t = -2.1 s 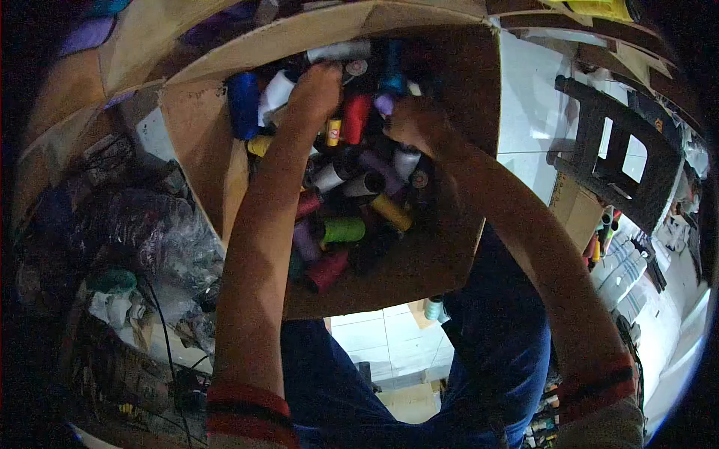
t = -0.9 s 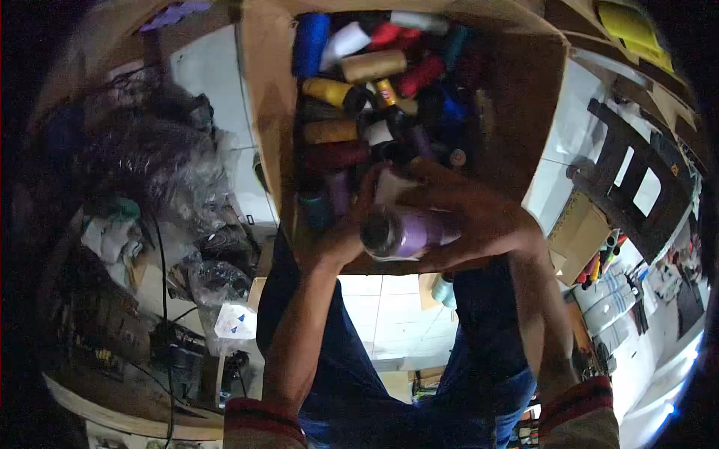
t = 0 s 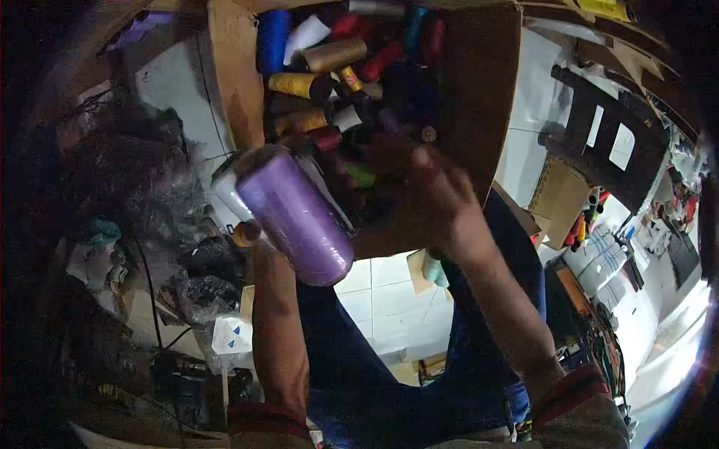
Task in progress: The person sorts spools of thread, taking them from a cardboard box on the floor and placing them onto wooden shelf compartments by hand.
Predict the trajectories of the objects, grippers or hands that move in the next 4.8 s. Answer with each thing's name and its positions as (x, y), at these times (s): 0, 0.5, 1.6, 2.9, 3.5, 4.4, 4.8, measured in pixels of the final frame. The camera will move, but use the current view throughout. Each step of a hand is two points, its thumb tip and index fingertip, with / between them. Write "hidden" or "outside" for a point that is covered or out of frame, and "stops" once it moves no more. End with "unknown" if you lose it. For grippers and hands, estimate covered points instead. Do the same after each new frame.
lavender wrapped thread spool: (294, 216) (277, 214) hidden hidden hidden hidden hidden
right hand: (414, 158)/(390, 141) (399, 164)/(408, 158) unknown

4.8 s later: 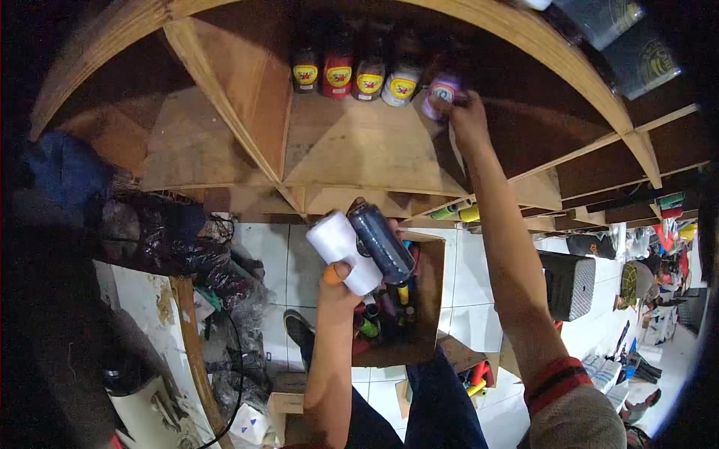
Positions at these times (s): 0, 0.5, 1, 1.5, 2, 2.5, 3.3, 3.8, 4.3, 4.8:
navy wrapped thread spool: (380, 239) (371, 240) (402, 198) (384, 193) (464, 103) (457, 95) stops
white wrapped thread spool: (343, 251) (335, 251) (342, 233) (346, 213) (355, 216) (353, 256) (330, 130) (294, 95) hidden hidden
left hand: (348, 270)/(373, 211) (338, 261)/(361, 214) (363, 231)/(353, 209) (383, 227)/(364, 205) (386, 235)/(360, 205) (367, 276)/(337, 236) (319, 229)/(329, 221) (330, 257)/(330, 245) (344, 304)/(343, 302) (357, 309)/(360, 286)
right hand: (435, 97)/(448, 90) (431, 97)/(446, 95) (427, 201)/(415, 184) (406, 224)/(403, 177) (468, 115)/(472, 99) (457, 91)/(463, 81) (330, 132)/(357, 103) (281, 99)/(314, 84) (390, 310)/(393, 303) (372, 312)/(371, 296)

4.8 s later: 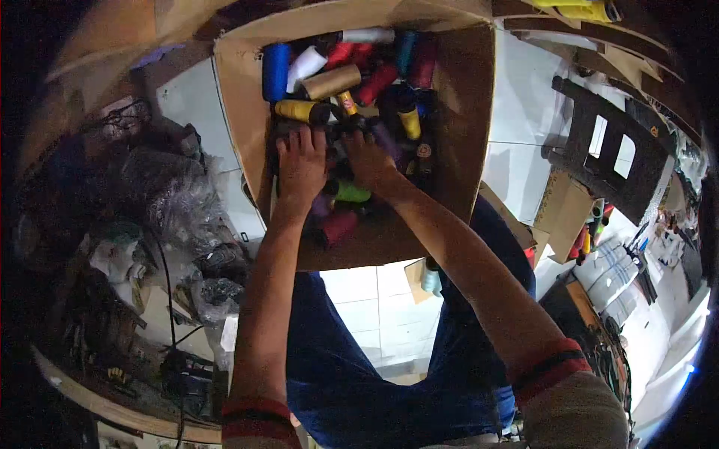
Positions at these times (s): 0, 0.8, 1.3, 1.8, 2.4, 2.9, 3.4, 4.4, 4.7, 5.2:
white thread cone: (310, 164) (311, 161) (238, 154) (111, 16) (94, 35) stops
off-white thread cone: hidden (302, 189) (266, 187) (264, 202) (226, 159) outside hidden hidden hidden hidden
golden yellow thread cone: hidden hidden hidden (250, 173) (231, 128) (214, 169) (226, 157) hidden hidden hidden
maroon thread cone: (276, 188) (271, 195) (259, 209) (252, 214) (243, 185) (226, 196) (245, 189) (231, 177) (228, 172) outside
left hand: (323, 165)/(317, 125) (289, 207)/(284, 154) (251, 202)/(253, 164) (231, 195)/(268, 153) (223, 177)/(230, 149) (207, 190)/(224, 143) (226, 181)/(236, 156) (200, 181)/(220, 135) (191, 178)/(214, 130) (220, 178)/(241, 120)
right hand: (355, 162)/(350, 134) (314, 229)/(342, 147) (263, 194)/(279, 157) (141, 19)/outside (207, 201)/(213, 149) outside (235, 190)/(246, 158) (212, 34)/(220, 18) (211, 80)/(227, 57) outside

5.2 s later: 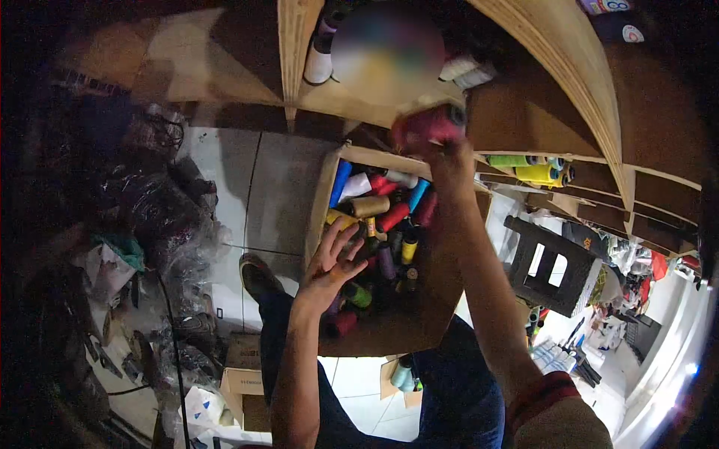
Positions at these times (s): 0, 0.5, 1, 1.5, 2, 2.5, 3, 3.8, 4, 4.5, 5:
maroon thread cone: (428, 128) (432, 72) hidden hidden hidden hidden hidden hidden hidden (443, 68) (443, 68)
yellow thread cone: (409, 247) (409, 247) (409, 247) (409, 247) (417, 261) (428, 278) (382, 285) (350, 294) (349, 292) (353, 291) (355, 303)
purple thread cone: (385, 260) (385, 260) (388, 264) (384, 274) (372, 279) (367, 274) (369, 282) (372, 300) (370, 298) (373, 298) (375, 312)
dark gray-green thread cone: hidden hidden hidden hidden hidden (392, 277) (357, 289) (320, 278) (319, 278) (320, 275) (323, 286)
black thread cone: hidden hidden hidden hidden hidden hidden hidden hidden (367, 245) (409, 242) (472, 77)
left hand: (348, 261)/(342, 220) (353, 254)/(350, 226) (360, 261)/(359, 256) (397, 265)/(385, 251) (371, 251)/(369, 250) (367, 248)/(363, 236) (370, 271)/(361, 245) (304, 296)/(357, 239) (304, 294)/(353, 239) (296, 292)/(355, 233) (320, 303)/(358, 241)
right hand: (407, 144)/(423, 125) (420, 81)/(436, 79) (386, 259)/(392, 251) (389, 273)/(393, 259) (393, 233)/(405, 221) (408, 266)/(403, 255) (372, 253)/(371, 225) (386, 227)/(387, 218) (358, 248)/(374, 230) (411, 238)/(422, 226) (455, 82)/(470, 69)

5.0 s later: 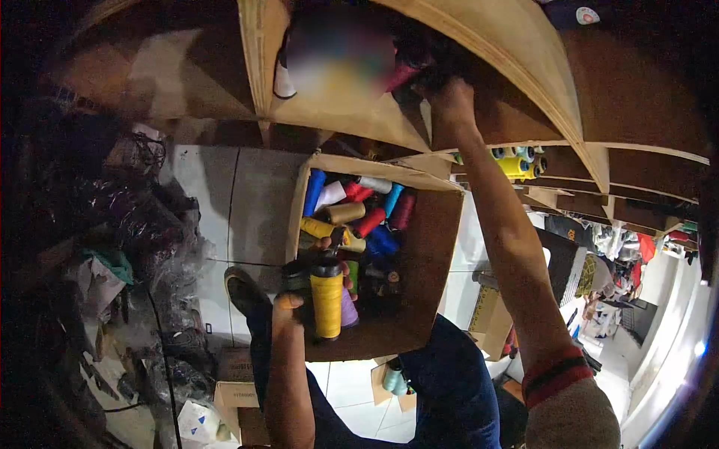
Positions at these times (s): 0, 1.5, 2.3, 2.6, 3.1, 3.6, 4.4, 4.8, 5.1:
yellow thread cone: (327, 297) (339, 282) (340, 265) (399, 172) (416, 87) stops
purple thread cone: (348, 308) (356, 290) (342, 271) (338, 265) (337, 265) (336, 255) (443, 87) (431, 93) (431, 93)
dark gray-green thread cone: (298, 285) (308, 277) (315, 277) (316, 280) (316, 279) (315, 270) (316, 269) (321, 268) (345, 246)
left hand: (295, 300)/(329, 241) (310, 263)/(338, 236) (312, 264)/(317, 239) (316, 275)/(324, 240) (319, 276)/(325, 238) (313, 262)/(325, 231) (319, 264)/(317, 233) (312, 257)/(320, 230) (310, 244)/(327, 224)
right hand: (416, 85)/(430, 71) (426, 86)/(445, 81) (344, 278)/(352, 247) (405, 181)/(402, 172) (427, 86)/(416, 87) (364, 222)/(363, 210) (428, 88)/(441, 92) (414, 122)/(418, 120) (358, 267)/(359, 238)

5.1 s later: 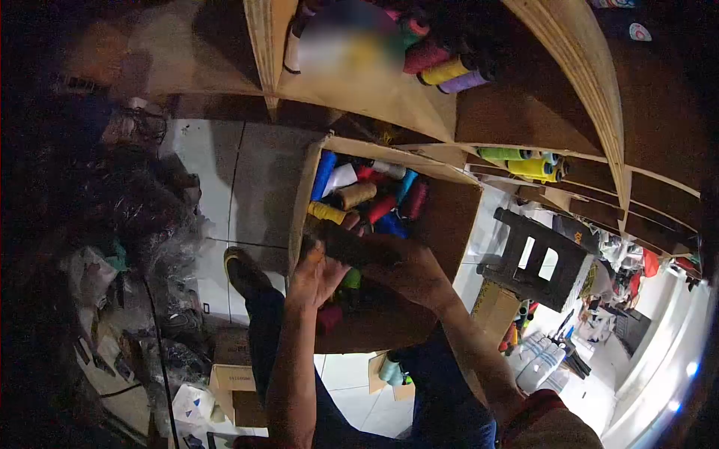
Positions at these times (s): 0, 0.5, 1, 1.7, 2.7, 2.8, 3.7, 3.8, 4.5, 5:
dark gray-green thread cone: (357, 247) (317, 75) (321, 68) hidden hidden hidden hidden hidden hidden hidden
left hand: (317, 240)/(337, 216) (327, 252)/(329, 217) (325, 251)/(324, 213) (337, 247)/(341, 245) unknown
right hand: (368, 268)/(372, 235) (301, 92)/(326, 55) (311, 74)/(342, 38) (380, 246)/(384, 236) unknown

